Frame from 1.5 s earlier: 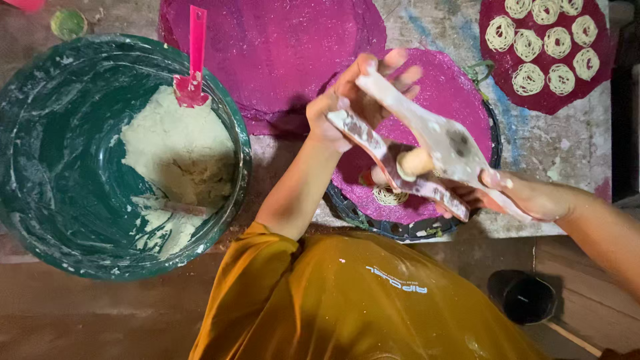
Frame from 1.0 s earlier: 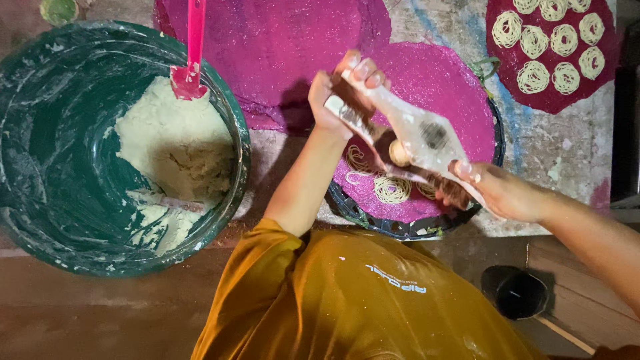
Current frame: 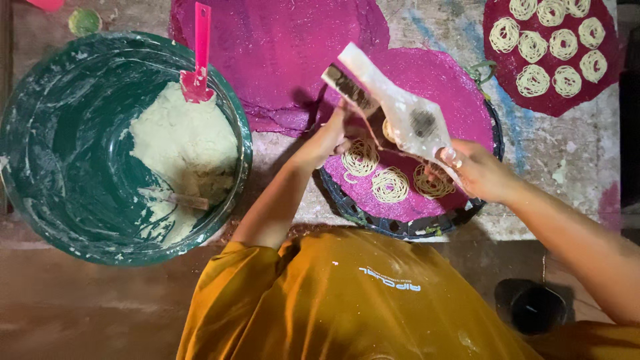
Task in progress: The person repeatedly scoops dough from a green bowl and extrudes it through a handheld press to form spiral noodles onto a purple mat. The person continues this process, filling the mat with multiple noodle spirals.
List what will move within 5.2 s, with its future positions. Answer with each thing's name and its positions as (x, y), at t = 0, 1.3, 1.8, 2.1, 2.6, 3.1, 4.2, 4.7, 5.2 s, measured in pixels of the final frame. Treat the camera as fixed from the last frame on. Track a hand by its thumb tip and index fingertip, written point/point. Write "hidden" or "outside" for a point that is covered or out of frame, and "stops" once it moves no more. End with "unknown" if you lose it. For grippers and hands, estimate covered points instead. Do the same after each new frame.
wooden handheld noodle press: (408, 122) (380, 80) (386, 76) (394, 76) (406, 89) (400, 61) (439, 36) (427, 110) (419, 113)
left hand: (344, 103)/(360, 113) (295, 19)/(311, 20) (302, 9)/(331, 7) (328, 55)/(354, 70) (322, 34)/(355, 20) outside/(346, 1) (379, 24)/(382, 41) (349, 32)/(385, 37) (351, 47)/(367, 64)
right hand: (444, 153)/(430, 158) (414, 100)/(414, 126) (423, 93)/(416, 118) (423, 95)/(418, 117) (448, 100)/(429, 136) (436, 75)/(438, 109) (467, 58)/(455, 85) (465, 115)/(451, 153) (450, 127)/(453, 150)

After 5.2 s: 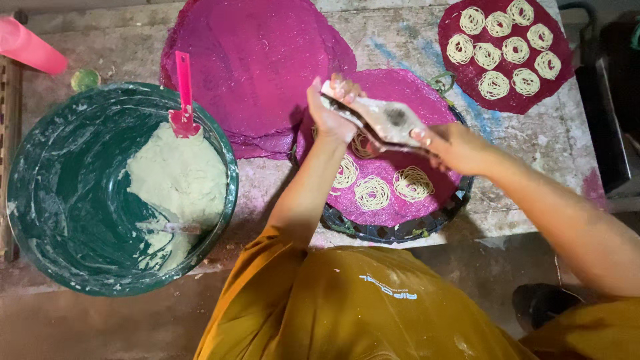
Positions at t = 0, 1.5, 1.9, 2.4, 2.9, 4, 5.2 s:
wooden handheld noodle press: (385, 123) (407, 96) (324, 313) (230, 257) (217, 231) (192, 249) (38, 247)
dough-covered flat knife: (170, 228) (170, 228) (170, 228) (170, 228) (170, 228) hidden (176, 194)
left hand: (316, 74)/(332, 86) (365, 141)/(356, 98) (356, 297)/(362, 309) (190, 260)/(208, 251) (221, 274)/(224, 244) (207, 278)/(211, 268) (60, 248)/(24, 243)
right hand: (414, 132)/(423, 154) (427, 132)/(424, 126) (402, 300)/(384, 223) (379, 251)/(385, 224) (328, 202)/(322, 195) (340, 144)/(324, 138) (188, 196)/(175, 187)

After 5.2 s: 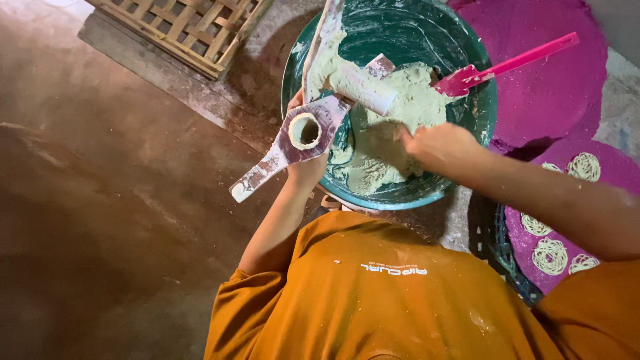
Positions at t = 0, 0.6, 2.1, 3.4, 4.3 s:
wooden handheld noodle press: (320, 105) (319, 97) (370, 72) (367, 116) (340, 72)
dough-covered flat knife: (402, 135) (384, 185) (408, 97) (403, 144) (358, 131)
left hand: (333, 119)/(314, 94) (336, 110)/(319, 90) (373, 106)/(368, 64) (361, 144)/(367, 95) (344, 92)/(310, 34)
right hand: (423, 148)/(411, 129) (419, 196)/(410, 186) (434, 135)/(425, 116) (466, 162)/(464, 159) (408, 165)/(394, 139)

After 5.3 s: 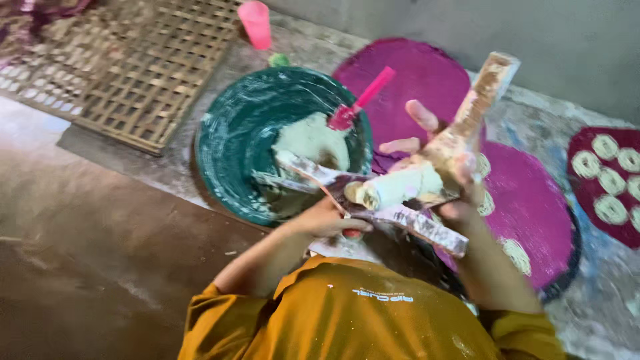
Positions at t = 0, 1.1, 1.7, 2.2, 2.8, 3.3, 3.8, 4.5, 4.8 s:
wooden handheld noodle press: (400, 188) (637, 270) (611, 261) (562, 267) (547, 247) (549, 239) (540, 232) (556, 228) (528, 210)
round purple mat with noodle spirals: (500, 215) (478, 208) (469, 199) (488, 200) stops
black round lattice tray: (500, 228) (467, 220) (457, 210) stops
left hand: (375, 219)/(377, 197) (423, 246)/(405, 209) (430, 150)/(431, 130) (511, 192)/(538, 185) (499, 165)/(511, 172) (504, 161)/(519, 164) (479, 198)/(481, 208) (511, 144)/(534, 149) (487, 137)/(496, 145)
right hand: (469, 167)/(446, 108) (592, 335)/(573, 273) (623, 324)/(563, 274) (618, 309)/(543, 305) (580, 280)/(550, 306) (580, 276)/(554, 299) (574, 266)/(547, 276) (590, 254)/(547, 273) (556, 237)/(537, 265)

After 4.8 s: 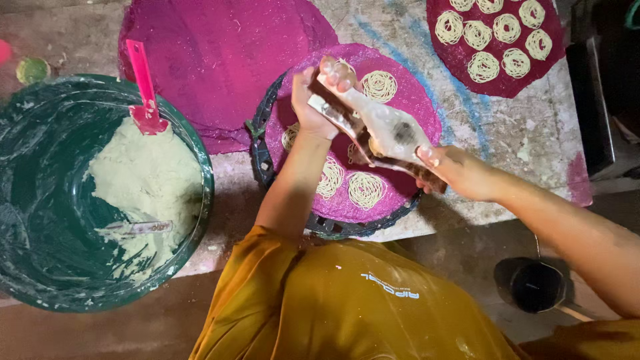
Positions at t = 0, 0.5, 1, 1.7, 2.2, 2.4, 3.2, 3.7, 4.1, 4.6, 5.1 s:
wooden handheld noodle press: (388, 135) (397, 129) (413, 116) (435, 115) (430, 88) (419, 84) (458, 71) (450, 155) (444, 153) (458, 142) (465, 127)
left hand: (311, 71)/(325, 77) (319, 65)/(331, 69) (354, 84)/(377, 99) (343, 38)/(382, 40) (348, 24)/(366, 41) (339, 12)/(358, 32) (396, 75)/(387, 62) (372, 77)/(396, 95) (370, 78)/(385, 100) (377, 67)/(396, 87) (402, 109)/(399, 108)
right hand: (424, 150)/(421, 180) (431, 142)/(432, 175) (442, 133)/(434, 155) (469, 128)/(447, 162) (457, 109)/(464, 136) (446, 105)/(447, 136) (472, 99)/(466, 113) (477, 164)/(467, 196) (471, 163)/(470, 183) (479, 156)/(474, 163) (475, 150)/(472, 162)

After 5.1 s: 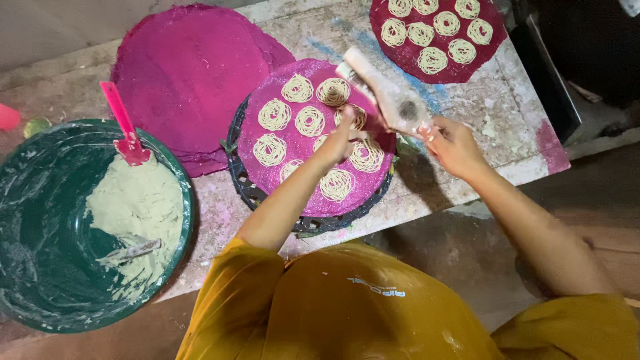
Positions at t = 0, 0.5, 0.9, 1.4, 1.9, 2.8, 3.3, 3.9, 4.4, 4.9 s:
wooden handheld noodle press: (398, 105) (441, 157) (417, 178) (425, 188) (425, 188) (436, 177) (265, 295) outside outside outside
round purple mat with noodle spirals: (317, 138) (317, 138) (317, 138) (318, 141) (400, 102) (455, 89) (455, 89) (455, 89) hidden hidden
dough-covered flat knife: (132, 252) (132, 252) (132, 252) (132, 252) (132, 252) (132, 252) (132, 252) (124, 255) (117, 257) hidden
left hand: (352, 105)/(356, 107) (240, 172)/(234, 161) (251, 180)/(241, 171) (256, 164)/(245, 162) (348, 79)/(340, 75) (333, 127)/(332, 114) (307, 280)/(314, 254) (45, 345)/(78, 327) (39, 301)/(25, 298) (29, 297)/outside
right hand: (421, 127)/(423, 139) (453, 181)/(468, 180) (430, 180)/(447, 163) (380, 102)/(387, 102) (509, 55)/(504, 52) (433, 214)/(449, 191) (340, 274)/(330, 227) (163, 296)/(162, 271) (91, 263)/(80, 256) (90, 248)/(88, 229)

